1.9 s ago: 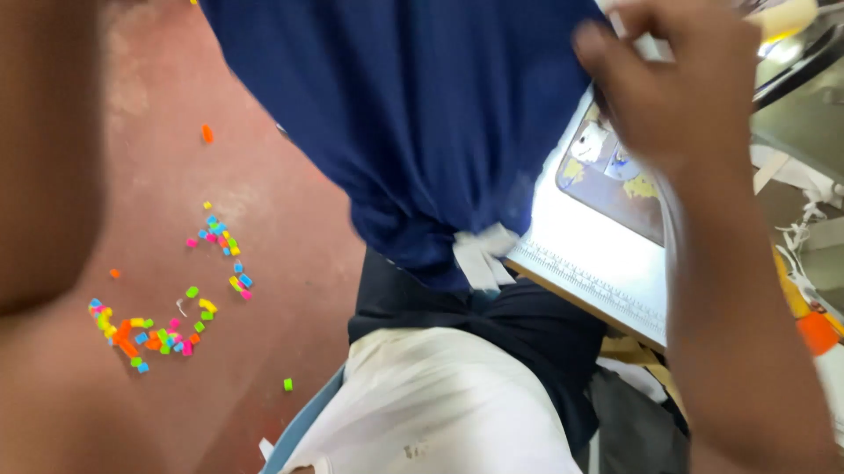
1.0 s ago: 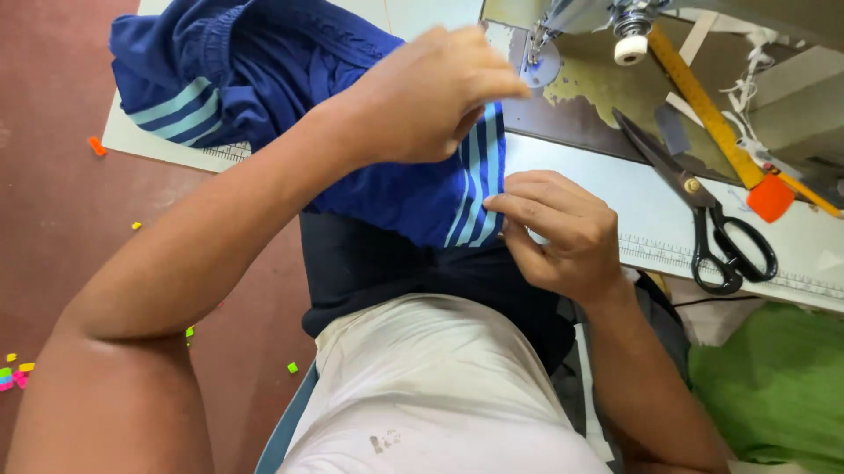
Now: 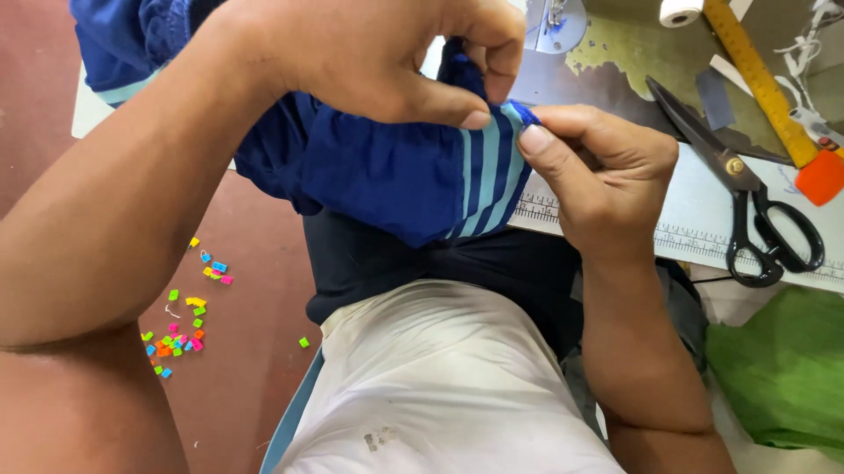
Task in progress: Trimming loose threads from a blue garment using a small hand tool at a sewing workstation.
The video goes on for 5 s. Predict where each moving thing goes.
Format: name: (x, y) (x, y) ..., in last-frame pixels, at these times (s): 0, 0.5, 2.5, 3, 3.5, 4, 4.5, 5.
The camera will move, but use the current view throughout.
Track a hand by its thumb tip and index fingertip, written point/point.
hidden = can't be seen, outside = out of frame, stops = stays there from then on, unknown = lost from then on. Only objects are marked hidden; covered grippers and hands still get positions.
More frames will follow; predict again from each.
blue shorts with light blue stripes: (343, 145) (341, 151) (356, 134) (339, 79) (349, 80) (360, 81) (359, 74) (365, 69)
left hand: (482, 128)/(492, 99) (498, 132)/(504, 101) (519, 51)/(464, 68) unknown
right hand: (523, 131)/(522, 122) (542, 118)/(548, 106) (492, 140)/(550, 81) (526, 141)/(530, 110) (536, 170)/(548, 132) (531, 161)/(555, 76) (530, 161)/(555, 69) (531, 140)/(560, 58)

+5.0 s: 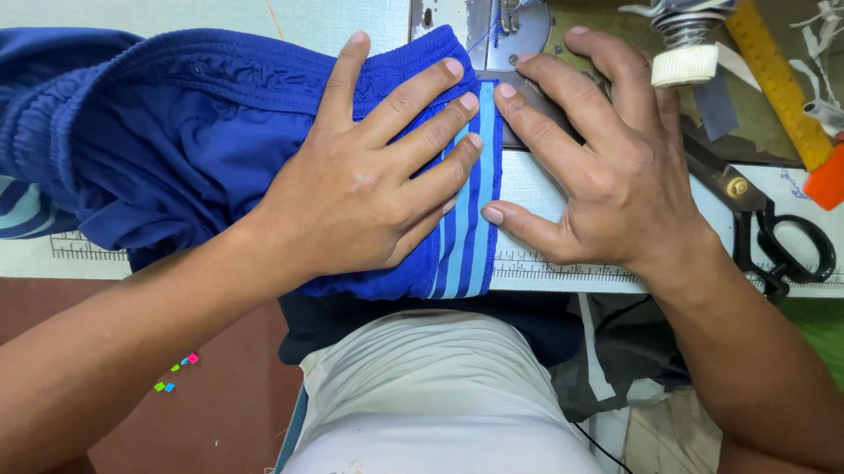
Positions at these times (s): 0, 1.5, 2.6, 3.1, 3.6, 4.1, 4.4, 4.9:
blue shorts with light blue stripes: (244, 151) (417, 147) (236, 90) (240, 74) (247, 76) (245, 88) (259, 76) (236, 92)
left hand: (464, 186)/(472, 145) (568, 236)/(584, 189) (473, 143)/(503, 70) (471, 133)/(489, 76) (470, 131)/(499, 62) (473, 132)/(505, 62) (477, 127)/(505, 60) (471, 126)/(502, 52)
right hand: (480, 204)/(505, 91) (637, 139)/(634, 135) (538, 78)/(525, 24) (530, 98)/(520, 44) (529, 95)/(526, 41) (536, 115)/(542, 40) outside outside

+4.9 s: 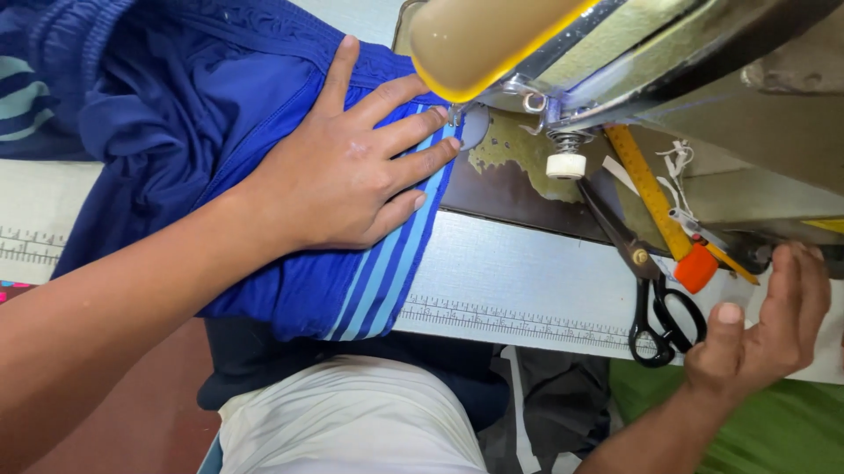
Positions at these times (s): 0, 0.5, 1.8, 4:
left hand: (423, 198)/(453, 147) (422, 203)/(452, 153) (428, 224)/(452, 170) (432, 245)/(456, 176)
right hand: (732, 306)/(777, 248) (726, 302)/(755, 246) (463, 185)/(471, 133) (611, 263)/(609, 237)

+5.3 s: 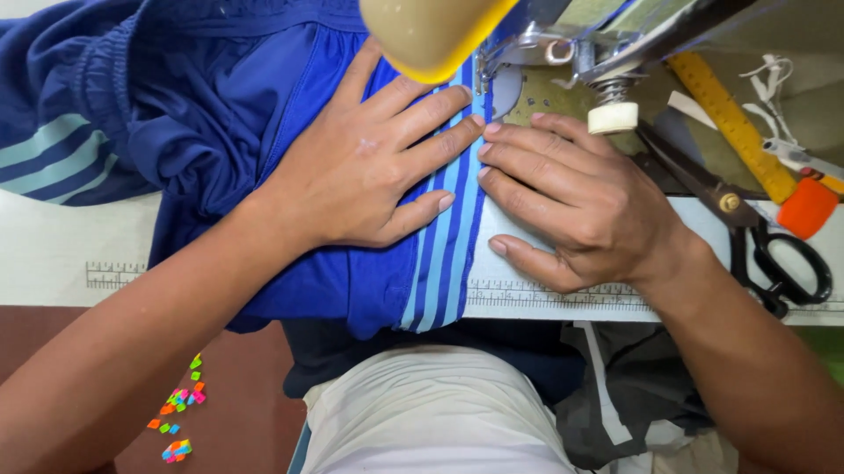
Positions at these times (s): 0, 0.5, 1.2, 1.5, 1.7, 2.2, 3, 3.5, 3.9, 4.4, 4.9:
blue shorts with light blue stripes: (264, 132) (253, 116) (290, 185) (295, 205) (292, 209) (294, 168) (273, 131) (258, 108) (289, 161) (298, 173) (302, 176)
left hand: (456, 198)/(473, 126) (447, 184)/(475, 121) (459, 339)/(416, 307) (406, 317)/(418, 315) (431, 308)/(429, 311) (462, 279)/(449, 244) (446, 257)/(474, 145) (447, 213)/(477, 105) (441, 234)/(418, 262) (434, 255)/(436, 265) (425, 256)/(415, 274)
right hand: (487, 237)/(484, 182) (479, 231)/(479, 169) (485, 196)/(476, 164) (468, 226)/(451, 216) (454, 256)/(450, 246) (471, 272)/(468, 267) (459, 244)/(461, 239) (460, 208)/(462, 203) (466, 217)/(465, 212) (485, 242)/(486, 233) (482, 243)/(488, 240)

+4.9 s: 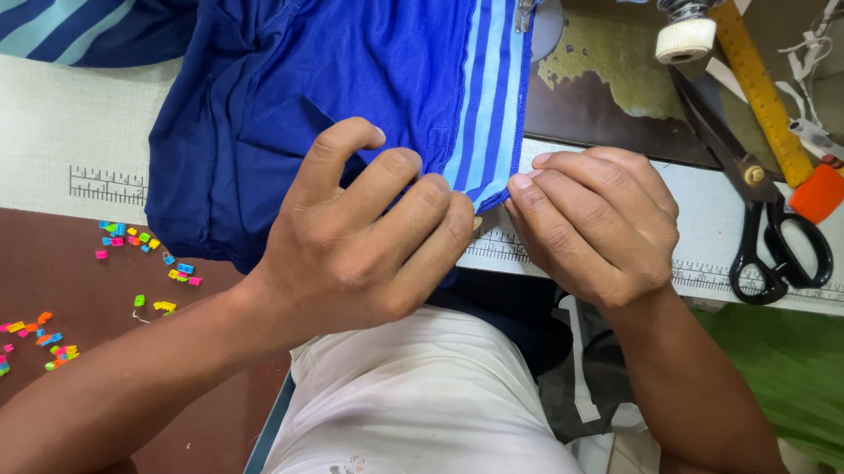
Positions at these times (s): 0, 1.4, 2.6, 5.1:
blue shorts with light blue stripes: (330, 86) (307, 74) (318, 126) (304, 84)
left hand: (460, 185)/(441, 210) (437, 156)/(448, 138) (431, 264)/(471, 243) (433, 150)/(422, 146)
right hand: (510, 188)/(517, 186) (482, 171)/(489, 177) (481, 204)/(476, 194) (694, 165)/(673, 130)

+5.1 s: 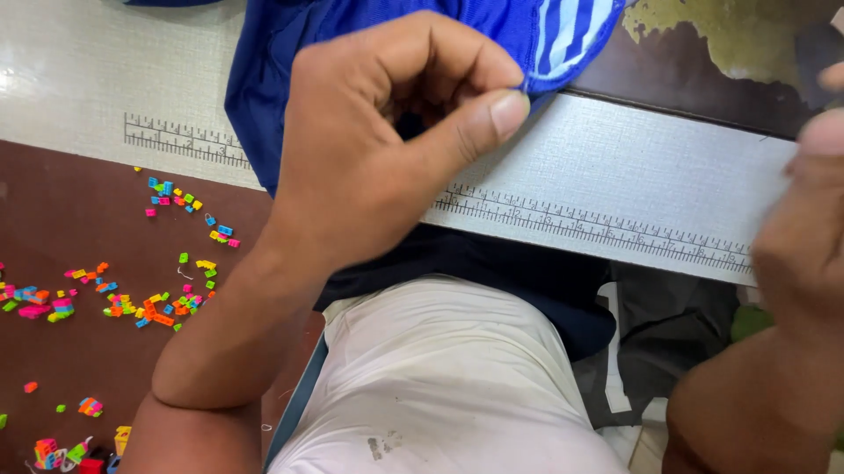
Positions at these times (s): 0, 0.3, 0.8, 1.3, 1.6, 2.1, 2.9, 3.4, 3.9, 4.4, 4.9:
blue shorts with light blue stripes: (382, 20) (400, 21) (389, 27) (396, 34) (391, 44) (391, 50) (387, 44) (384, 34) (371, 49) (367, 53) (350, 66)
small black thread snips: hidden (636, 197) (605, 154) (599, 160) (595, 166) (598, 181) (597, 178) (604, 189) (641, 208) (713, 213) (772, 127)
left hand: (520, 101)/(507, 97) (534, 100)/(532, 84) (531, 115)/(534, 100) (539, 129)/(539, 114) (547, 135)/(543, 120) (544, 137)/(548, 127) (546, 137)/(544, 124) (552, 139)/(554, 133) (547, 135)/(553, 141) (568, 149)/(560, 163) (579, 115)/(583, 123)
right hand: (821, 135)/(792, 93) (587, 163)/(588, 169) (564, 143)/(560, 153) (567, 153)/(559, 170) (576, 156)/(558, 177) (589, 163)/(555, 199) (576, 167)/(572, 195) (591, 174)/(575, 205) (586, 201)/(594, 220) (615, 132)/(623, 132) (642, 121)/(649, 111)

